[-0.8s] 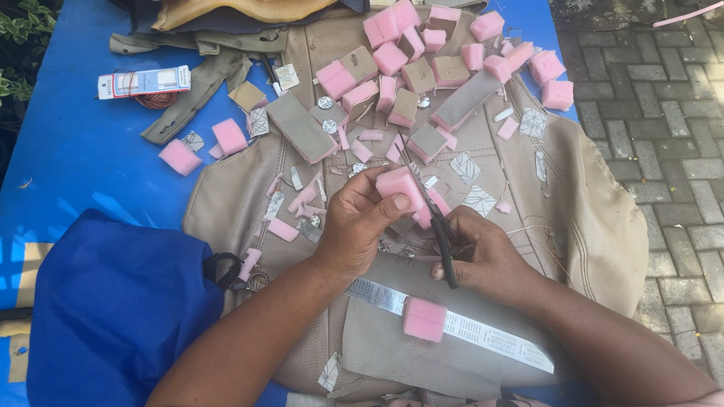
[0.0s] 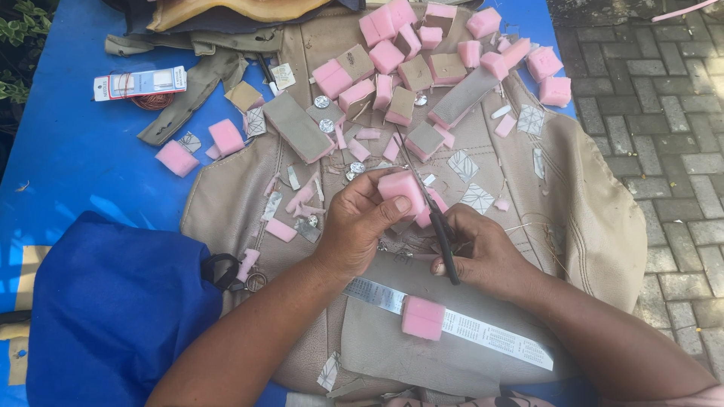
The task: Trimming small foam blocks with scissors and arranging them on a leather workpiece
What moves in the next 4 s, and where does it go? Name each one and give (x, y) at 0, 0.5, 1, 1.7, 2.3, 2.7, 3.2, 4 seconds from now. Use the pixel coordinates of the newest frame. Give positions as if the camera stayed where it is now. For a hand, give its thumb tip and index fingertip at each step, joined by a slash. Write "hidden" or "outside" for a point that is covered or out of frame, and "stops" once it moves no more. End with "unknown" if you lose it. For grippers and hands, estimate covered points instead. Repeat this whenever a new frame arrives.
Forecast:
black-handled scissors: (432, 209) (434, 209) (436, 207) (452, 188) (448, 199) (456, 207) stops
pink foam cube: (402, 192) (404, 194) (405, 197) hidden hidden hidden (417, 122) (417, 122)
pink foam block with grey backing: hidden hidden hidden (425, 207) (433, 223) (435, 232) (436, 238) (442, 218)
left hand: (406, 202)/(404, 179) (410, 203)/(407, 180) (411, 206)/(409, 181) (416, 211)/(415, 208) (427, 225)/(435, 207) (428, 233)/(438, 227) (432, 240)/(439, 223) (430, 231)/(426, 192)
right hand: (428, 257)/(442, 244) (432, 257)/(444, 243) (432, 254)/(445, 250) (476, 219)/(491, 197) (481, 223)/(478, 217) (486, 227)/(482, 222) (444, 241)/(451, 223) (452, 229)/(461, 188)

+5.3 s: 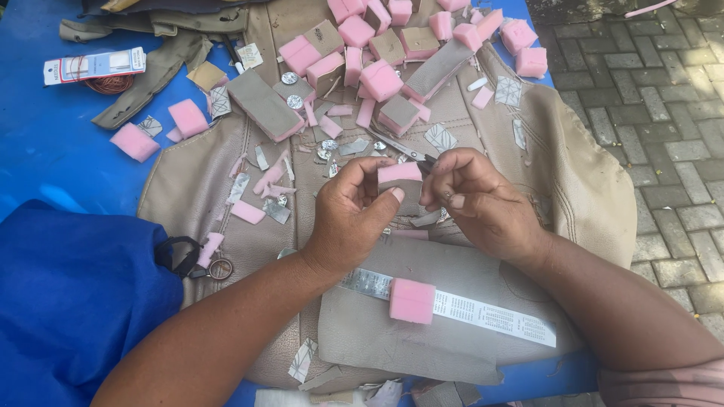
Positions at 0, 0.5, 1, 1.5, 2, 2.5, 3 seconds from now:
pink foam block with grey backing: (400, 185) (405, 189) (406, 191) (406, 225) (404, 240) (402, 237) (400, 235)
printed foil wrapper: hidden hidden (449, 197) (442, 175) (429, 185) (429, 191) (432, 182)
left hand: (394, 192)/(393, 168) (400, 196)/(399, 172) (400, 200)/(401, 166) (402, 219)/(412, 208) (422, 202)/(434, 209) (417, 206)/(413, 202) (405, 192)/(422, 197)
right hand: (452, 197)/(434, 168) (457, 201)/(439, 159) (458, 204)/(433, 187) (448, 170)/(454, 147) (445, 186)/(464, 167) (444, 193)/(467, 174) (452, 177)/(486, 165)

